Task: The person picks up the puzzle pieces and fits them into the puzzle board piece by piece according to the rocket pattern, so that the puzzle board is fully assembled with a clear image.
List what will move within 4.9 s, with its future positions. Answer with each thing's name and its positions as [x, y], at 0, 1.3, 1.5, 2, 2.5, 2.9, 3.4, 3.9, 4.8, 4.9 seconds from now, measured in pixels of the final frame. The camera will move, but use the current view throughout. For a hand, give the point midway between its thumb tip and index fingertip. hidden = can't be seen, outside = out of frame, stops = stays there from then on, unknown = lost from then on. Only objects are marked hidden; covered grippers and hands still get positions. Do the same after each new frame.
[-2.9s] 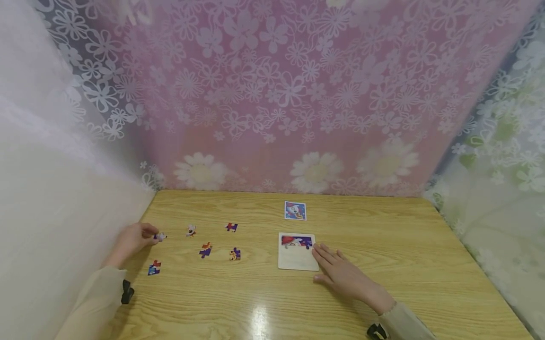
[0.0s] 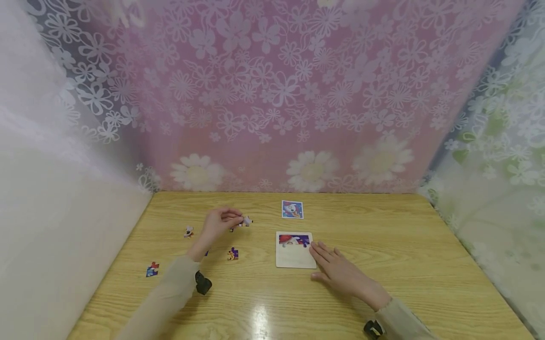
white and purple puzzle piece: [246, 221] [286, 247] stops
left hand: [248, 217] [288, 243] [288, 243] [289, 245] [292, 244] [291, 243] [286, 228] [261, 217] [200, 219] [198, 223]

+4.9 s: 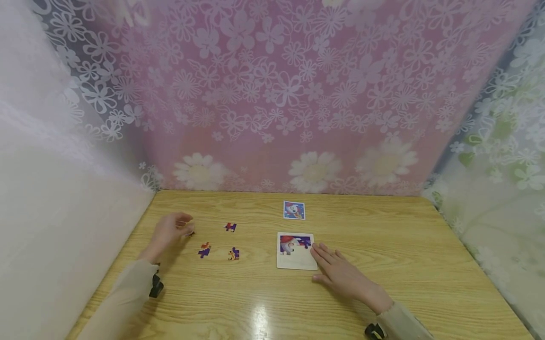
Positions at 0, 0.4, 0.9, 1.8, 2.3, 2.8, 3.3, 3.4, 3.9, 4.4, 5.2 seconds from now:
white puzzle piece with black spot: [191, 231] [190, 229] [189, 228] [203, 220] [227, 224] [253, 229] [276, 233] [280, 236] [296, 248] stops
left hand: [200, 222] [198, 229] [196, 228] [210, 215] [234, 219] [260, 225] [282, 229] [286, 231] [301, 241] [301, 244] [302, 250]

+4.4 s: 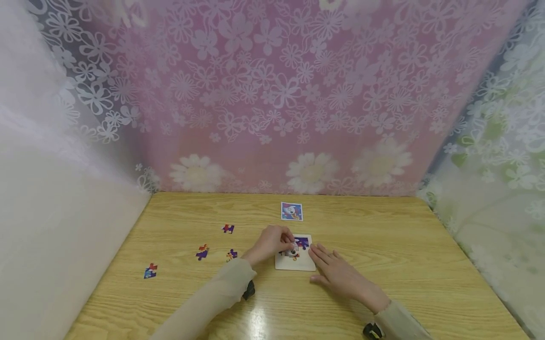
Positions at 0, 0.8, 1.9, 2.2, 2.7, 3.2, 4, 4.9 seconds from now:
red and purple puzzle piece: [228, 229] [228, 229] [228, 229] [228, 229] [228, 229] [229, 230] [242, 220] [289, 236]
left hand: [299, 245] [300, 250] [281, 225] [259, 220] [234, 224] [234, 229] [245, 217] [292, 231]

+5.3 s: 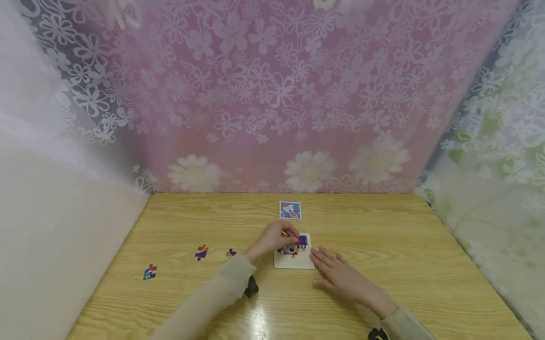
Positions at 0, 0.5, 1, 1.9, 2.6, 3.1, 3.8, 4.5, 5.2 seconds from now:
left hand: [304, 238] [307, 244] [307, 246] [306, 246] [307, 249] [309, 249] [302, 236] [253, 222] [179, 232]

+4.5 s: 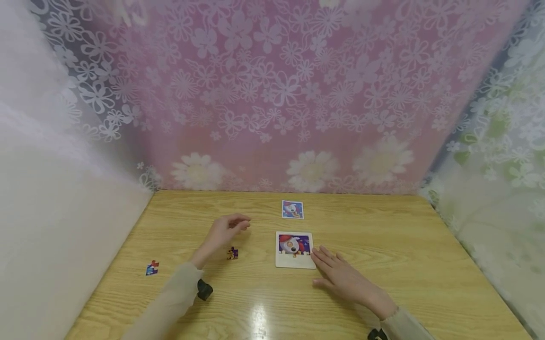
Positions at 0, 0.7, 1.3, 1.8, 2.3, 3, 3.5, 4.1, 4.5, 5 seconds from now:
blue and red puzzle piece: [152, 268] [152, 268] [152, 267] [153, 265] [157, 262] [187, 238] [225, 228] [271, 242] [284, 258] [284, 259]
left hand: [255, 221] [181, 229] [163, 263] [163, 263] [165, 253] [194, 230] [232, 222] [278, 235] [292, 250] [291, 254]

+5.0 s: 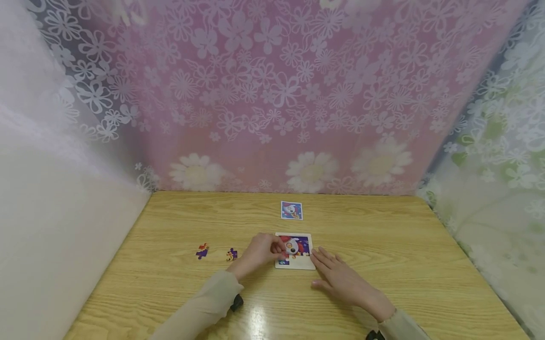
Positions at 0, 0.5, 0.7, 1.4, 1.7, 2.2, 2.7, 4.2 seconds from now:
left hand: [291, 255] [290, 255] [290, 251] [288, 250] [289, 256] [289, 258] [285, 246] [210, 253]

